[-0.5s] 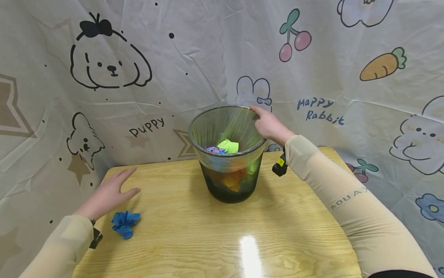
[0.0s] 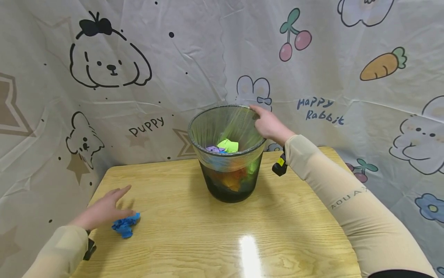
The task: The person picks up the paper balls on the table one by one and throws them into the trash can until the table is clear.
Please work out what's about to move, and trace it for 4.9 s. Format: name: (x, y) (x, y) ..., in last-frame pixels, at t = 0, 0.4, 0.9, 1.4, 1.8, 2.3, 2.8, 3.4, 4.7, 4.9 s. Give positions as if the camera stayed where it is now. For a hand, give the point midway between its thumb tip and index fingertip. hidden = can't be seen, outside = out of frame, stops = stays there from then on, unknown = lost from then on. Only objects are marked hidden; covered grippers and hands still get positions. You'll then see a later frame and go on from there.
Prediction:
crumpled blue paper ball: (126, 225) (126, 225) (126, 225) (132, 224) (132, 225) (137, 200) (143, 169) (160, 138) (215, 126) (221, 130)
left hand: (134, 195) (135, 205) (138, 211) (138, 220) (138, 220) (143, 196) (147, 166) (163, 134) (215, 124) (220, 129)

